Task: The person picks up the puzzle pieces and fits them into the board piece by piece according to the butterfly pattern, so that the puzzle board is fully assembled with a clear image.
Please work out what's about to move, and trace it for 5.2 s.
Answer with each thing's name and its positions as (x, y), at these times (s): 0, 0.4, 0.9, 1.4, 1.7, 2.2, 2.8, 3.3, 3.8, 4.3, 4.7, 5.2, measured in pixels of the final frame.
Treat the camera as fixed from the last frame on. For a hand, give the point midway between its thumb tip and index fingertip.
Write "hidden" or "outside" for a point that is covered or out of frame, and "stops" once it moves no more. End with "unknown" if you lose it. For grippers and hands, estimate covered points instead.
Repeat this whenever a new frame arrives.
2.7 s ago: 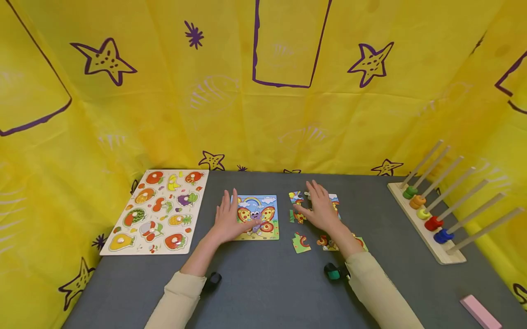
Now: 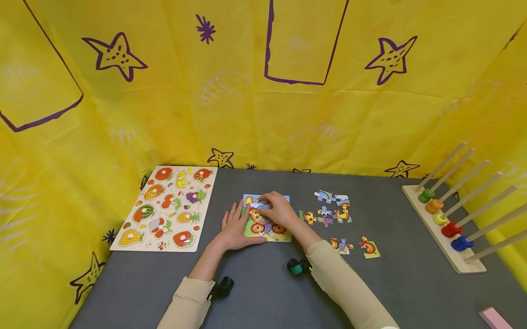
rainbow sky puzzle piece: (324, 196) (324, 196) (324, 196) (324, 196) (324, 196) (324, 196) (323, 195) (319, 192) (284, 197) (264, 203) stops
right hand: (255, 206) (255, 205) (254, 205) (256, 203) (266, 200) (303, 195) (322, 195) (318, 189) (284, 196) (265, 200) (263, 199) (266, 203)

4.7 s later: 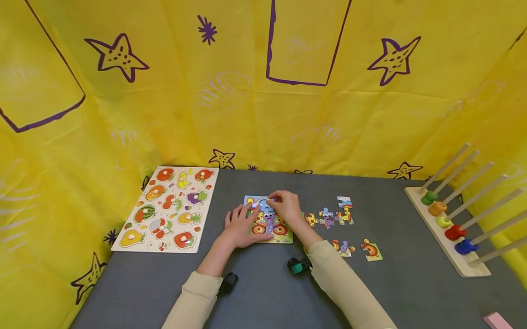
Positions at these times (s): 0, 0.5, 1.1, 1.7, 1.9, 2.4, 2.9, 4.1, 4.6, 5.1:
cloud corner puzzle piece: (344, 202) (344, 202) (344, 202) (344, 202) (344, 202) (345, 202) (345, 201) (291, 202) (282, 203) (282, 203)
left hand: (262, 221) (262, 219) (264, 216) (271, 219) (272, 219) (272, 219) (272, 219) (273, 221) stops
right hand: (265, 201) (267, 204) (268, 207) (272, 207) (281, 203) (325, 198) (345, 199) (292, 197) (282, 201) (281, 202)

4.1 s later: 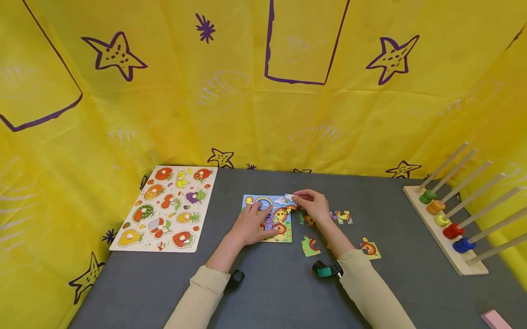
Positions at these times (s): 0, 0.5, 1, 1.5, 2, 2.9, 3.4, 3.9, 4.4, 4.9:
tree and wing puzzle piece: (304, 218) hidden hidden hidden hidden hidden (308, 218) (307, 218) (291, 212) (258, 216)
left hand: (272, 220) (273, 220) (274, 222) (274, 221) (274, 221) (269, 218) (245, 227) stops
right hand: (291, 197) (281, 201) (280, 201) (280, 201) (279, 203) (287, 204) (308, 219) (307, 220) (292, 214) (261, 216)

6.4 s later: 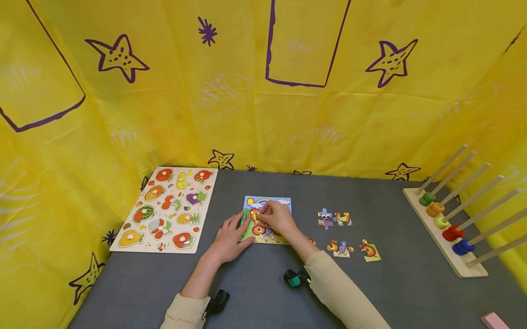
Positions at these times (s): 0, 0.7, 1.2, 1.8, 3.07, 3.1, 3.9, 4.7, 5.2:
purple butterfly face puzzle piece: (326, 218) (326, 218) (326, 218) (325, 217) (303, 215) (300, 216) (269, 220) stops
right hand: (257, 217) (253, 220) (267, 215) (317, 215) (303, 211) (301, 211) (268, 214) stops

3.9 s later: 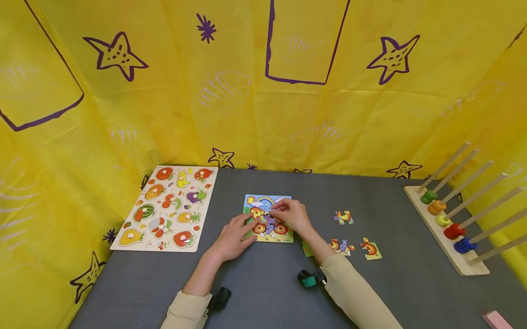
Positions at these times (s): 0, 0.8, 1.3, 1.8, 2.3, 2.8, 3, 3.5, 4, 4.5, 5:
yellow wing puzzle piece: (344, 217) (344, 217) (344, 217) (344, 217) (344, 217) (344, 217) (344, 217) (344, 217) (343, 217) (336, 218) (300, 216)
left hand: (254, 229) (256, 230) (256, 231) (256, 231) (257, 231) (260, 230) (260, 230) (262, 230) stops
right hand: (268, 212) (267, 213) (267, 213) (267, 213) (265, 212) (264, 216) (268, 215) (325, 211) (344, 217) (340, 212) (303, 211)

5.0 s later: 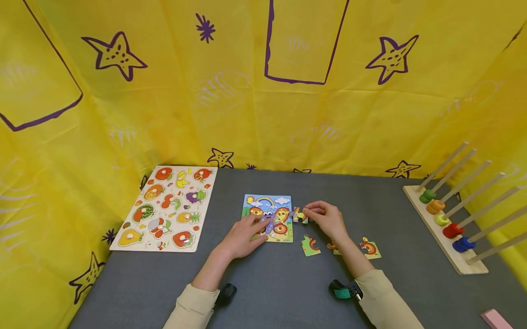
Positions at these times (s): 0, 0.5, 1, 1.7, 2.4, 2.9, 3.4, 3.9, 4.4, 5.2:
yellow wing puzzle piece: (300, 216) (280, 216) (281, 216) (281, 216) (282, 216) (282, 216) (282, 216) (282, 216) hidden hidden
green grass corner puzzle piece: (310, 246) (310, 246) (310, 246) (310, 246) (310, 246) (310, 246) (310, 246) (304, 245) (261, 226) (251, 230)
left hand: (265, 231) (266, 229) (269, 229) (269, 229) (268, 228) (265, 227) (250, 243) (246, 249) stops
right hand: (303, 211) (283, 211) (282, 213) (282, 217) (285, 219) (305, 236) (310, 249) (304, 243) (263, 223) (252, 227)

